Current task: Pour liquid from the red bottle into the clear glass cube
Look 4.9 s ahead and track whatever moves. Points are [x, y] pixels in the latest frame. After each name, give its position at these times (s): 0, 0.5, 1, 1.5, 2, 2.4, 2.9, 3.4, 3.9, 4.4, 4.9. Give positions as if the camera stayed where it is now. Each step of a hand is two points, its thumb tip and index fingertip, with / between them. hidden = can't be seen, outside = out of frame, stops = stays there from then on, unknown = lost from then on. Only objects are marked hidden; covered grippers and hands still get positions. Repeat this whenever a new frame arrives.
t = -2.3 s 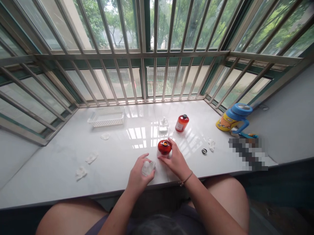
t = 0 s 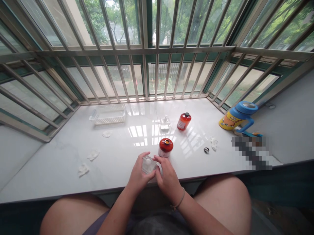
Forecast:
translucent white bottle stopper: [149, 163] [149, 163] [148, 163] [149, 163] [149, 163] [150, 163] [152, 166] [150, 165] [153, 166] [152, 170] [152, 173]
right hand: [159, 169]/[154, 157] [159, 170]/[154, 158] [159, 169]/[155, 156] [159, 169]/[155, 156] [149, 169]/[153, 152] [152, 167]/[156, 153] [155, 170]/[158, 158] [149, 168]/[150, 156] [157, 169]/[158, 159] [158, 175]/[156, 166] [158, 178]/[158, 169]

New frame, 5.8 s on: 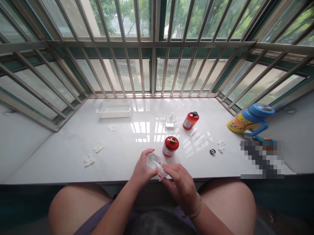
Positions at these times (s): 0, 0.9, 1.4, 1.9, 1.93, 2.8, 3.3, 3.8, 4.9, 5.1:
red bottle with open black neck: [171, 146] [171, 146] [171, 146] [171, 146] [171, 146] [171, 146] [171, 146] [171, 146] [161, 160] [162, 160]
clear glass cube bottle: [153, 162] [153, 161] [153, 161] [153, 161] [153, 161] [153, 162] [169, 169] [187, 164] [179, 162] [181, 162]
translucent white bottle stopper: [161, 170] [230, 151] [228, 149] stops
left hand: [157, 169]/[153, 151] [157, 165]/[152, 151] [157, 165]/[152, 152] [158, 166]/[153, 151] [158, 166]/[153, 151] [158, 167]/[152, 152] [176, 178]/[166, 155] [171, 155]/[161, 138] [167, 171]/[158, 151] [165, 168]/[158, 149]
right hand: [165, 176]/[163, 168] [227, 148]/[230, 148] [223, 147]/[227, 146] [177, 156]/[183, 144] [174, 156]/[182, 142] [173, 172]/[176, 158] [166, 177]/[175, 159] [182, 170]/[192, 154] [175, 170]/[182, 154] [176, 170]/[183, 154]

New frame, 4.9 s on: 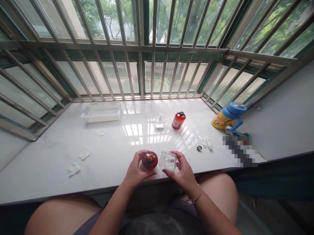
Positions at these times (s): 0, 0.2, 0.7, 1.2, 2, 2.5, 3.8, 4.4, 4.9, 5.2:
red bottle with open black neck: [149, 161] [149, 161] [150, 163] [149, 168] [149, 168] [148, 168] [143, 168] stops
left hand: [156, 172]/[147, 153] [155, 169]/[148, 151] [158, 173]/[147, 154] [154, 183]/[150, 157] [157, 181]/[152, 157] [157, 179]/[151, 157] [155, 178]/[149, 156] stops
right hand: [164, 170]/[171, 153] [165, 170]/[171, 153] [164, 173]/[170, 156] [164, 175]/[166, 157] [168, 174]/[162, 154] [168, 173]/[161, 152] [169, 170]/[158, 151] stops

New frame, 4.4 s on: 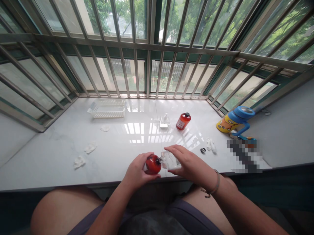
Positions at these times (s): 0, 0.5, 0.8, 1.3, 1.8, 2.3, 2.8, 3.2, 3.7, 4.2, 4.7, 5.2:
right hand: [173, 169]/[163, 149] [172, 170]/[163, 149] [172, 169]/[163, 149] [172, 169]/[162, 149] [172, 168]/[161, 149] [171, 167]/[160, 149] [171, 167]/[161, 148] [171, 168]/[161, 148] [171, 168]/[160, 148] [171, 167]/[158, 149] stops

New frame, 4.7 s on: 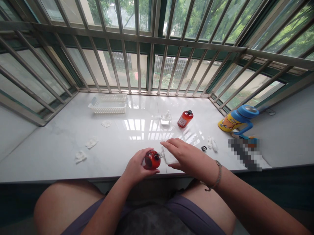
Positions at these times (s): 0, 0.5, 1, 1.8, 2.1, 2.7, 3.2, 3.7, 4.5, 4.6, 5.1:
right hand: [172, 163]/[159, 145] [172, 164]/[159, 146] [172, 164]/[158, 146] [171, 164]/[159, 146] [171, 163]/[159, 145] [171, 163]/[160, 147] [170, 162]/[159, 147] [171, 161]/[158, 147] [171, 157]/[157, 146] [172, 155]/[157, 146] [172, 152]/[157, 145]

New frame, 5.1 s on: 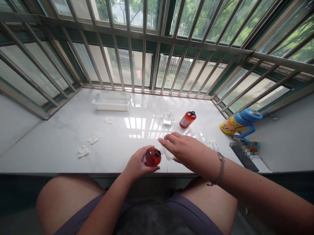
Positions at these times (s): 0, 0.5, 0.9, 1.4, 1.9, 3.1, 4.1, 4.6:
right hand: [175, 151]/[160, 144] [173, 150]/[160, 143] [174, 147]/[160, 142] [171, 147]/[159, 143] [169, 147]/[158, 143] [166, 147]/[155, 142] [164, 148]/[153, 143] [163, 149]/[155, 146]

